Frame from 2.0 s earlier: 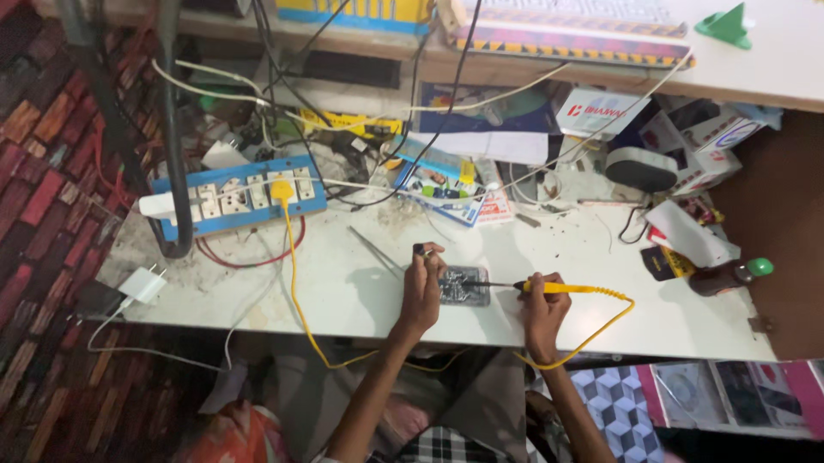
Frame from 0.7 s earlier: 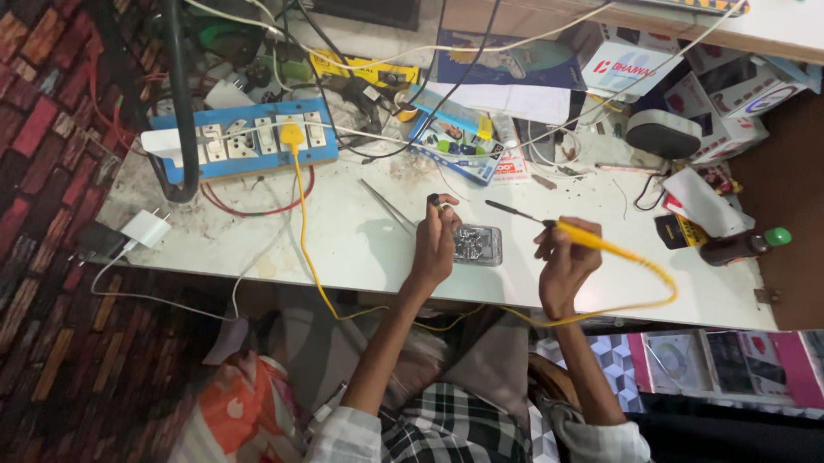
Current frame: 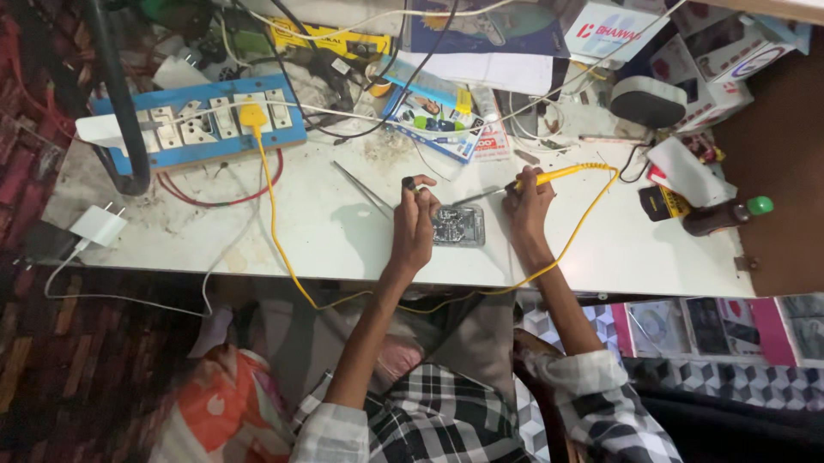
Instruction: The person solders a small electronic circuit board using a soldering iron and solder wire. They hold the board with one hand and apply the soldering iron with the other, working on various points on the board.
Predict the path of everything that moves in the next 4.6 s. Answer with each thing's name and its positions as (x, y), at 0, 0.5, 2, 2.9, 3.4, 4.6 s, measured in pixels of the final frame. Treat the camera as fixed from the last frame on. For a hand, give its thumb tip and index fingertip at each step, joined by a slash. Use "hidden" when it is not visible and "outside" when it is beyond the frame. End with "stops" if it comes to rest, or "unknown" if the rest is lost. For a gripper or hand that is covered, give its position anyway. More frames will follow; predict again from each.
yellow soldering iron: (528, 181) (521, 176) (474, 197) (538, 241) (533, 245) (533, 253)
right hand: (528, 166)/(522, 179) (518, 163)/(514, 174) (456, 188)/(468, 196) (548, 225)/(541, 234) (540, 231)/(533, 238) (533, 240)/(528, 252)

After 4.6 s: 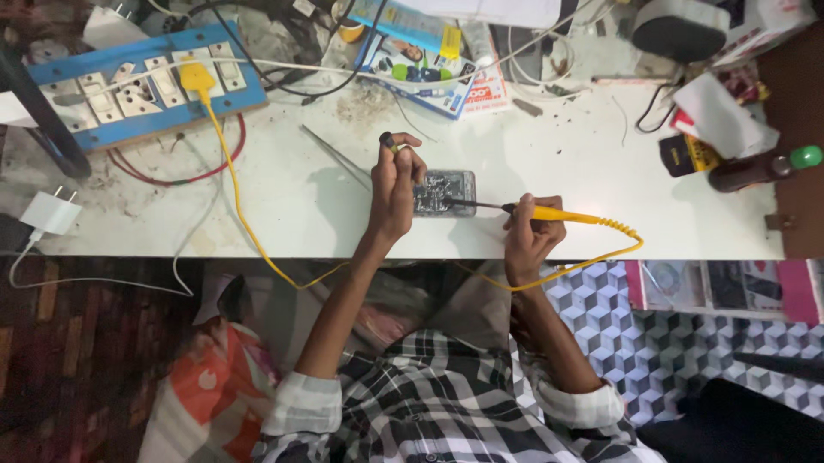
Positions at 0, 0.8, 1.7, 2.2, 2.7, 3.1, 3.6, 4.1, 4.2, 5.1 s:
small green and black screwdriver: (394, 147) (389, 155) (404, 162) (402, 161) (401, 164) (399, 161) (400, 159) (403, 159) stops
left hand: (406, 149)/(417, 147) (401, 154)/(410, 150) (415, 163)/(424, 158) (413, 162)/(421, 160) (413, 165)/(422, 162) (411, 164)/(422, 160) (410, 159)/(420, 160) stops

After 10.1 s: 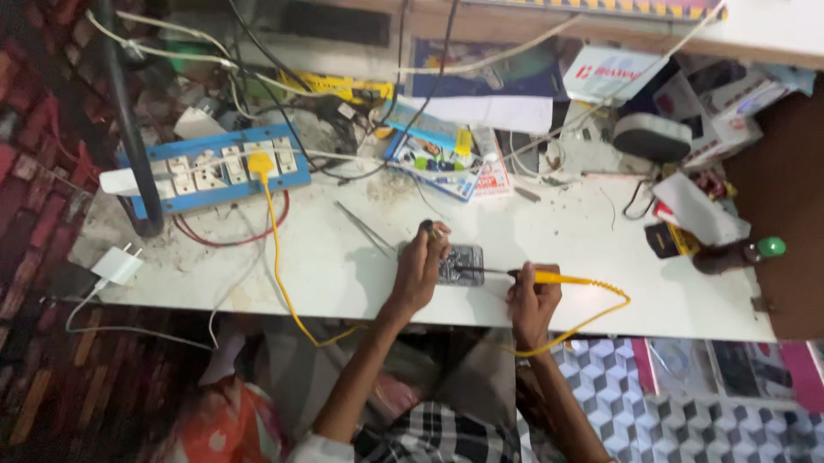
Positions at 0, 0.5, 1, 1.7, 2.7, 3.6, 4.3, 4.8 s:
yellow soldering iron: (530, 275) (532, 271) (530, 271) (533, 263) (542, 264) (523, 256) (516, 253) (502, 264)
right hand: (529, 264)/(526, 269) (532, 263)/(528, 268) (531, 262)/(528, 270) (535, 258)/(531, 265) (544, 251)/(539, 261) (511, 244)/(518, 255) (499, 244)/(509, 250) (488, 247)/(496, 259)

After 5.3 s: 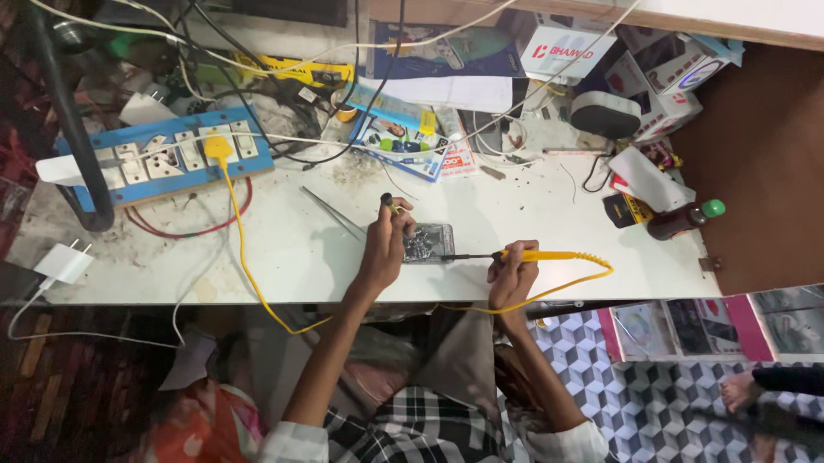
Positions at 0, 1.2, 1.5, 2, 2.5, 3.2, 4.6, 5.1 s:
yellow soldering iron: (515, 255) (505, 256) (495, 258) (500, 261) (499, 265) (495, 264) stops
small green and black screwdriver: (393, 207) (410, 211) (413, 213) (407, 217) (388, 212) (383, 240) (373, 227) (380, 220)
left hand: (402, 211)/(407, 208) (415, 222)/(421, 212) (417, 219)/(426, 213) (414, 226)/(423, 208) (408, 209)/(402, 201) (392, 271)/(375, 235) (380, 221)/(404, 227) (395, 220)/(408, 217)
right hand: (520, 243)/(509, 249) (500, 247)/(488, 252) (491, 250)/(476, 256) (495, 250)/(486, 258) (493, 251)/(485, 263) (489, 250)/(482, 262) stops

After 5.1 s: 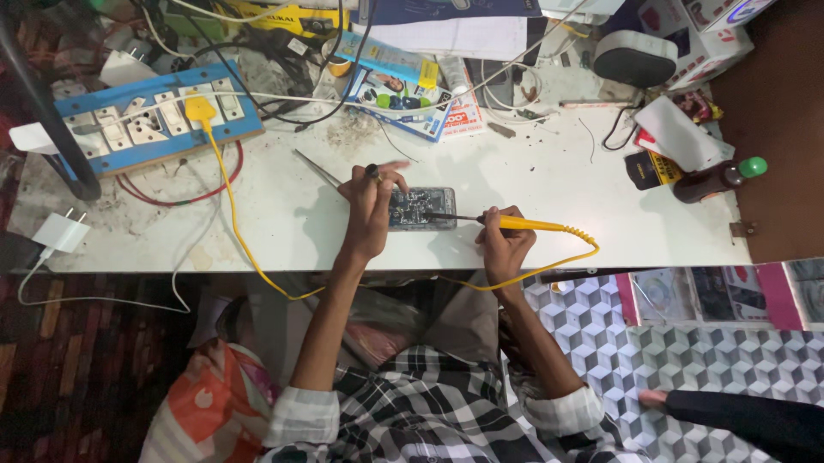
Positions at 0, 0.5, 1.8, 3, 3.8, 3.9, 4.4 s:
small green and black screwdriver: (376, 177) (386, 188) (372, 175) (369, 184) (367, 225) (366, 230) (365, 256)
left hand: (392, 178)/(407, 174) (410, 208)/(388, 155) (380, 172)/(369, 141) (386, 180)/(354, 146) (411, 225)/(401, 182) (408, 230)/(397, 187) (383, 220)/(383, 189)

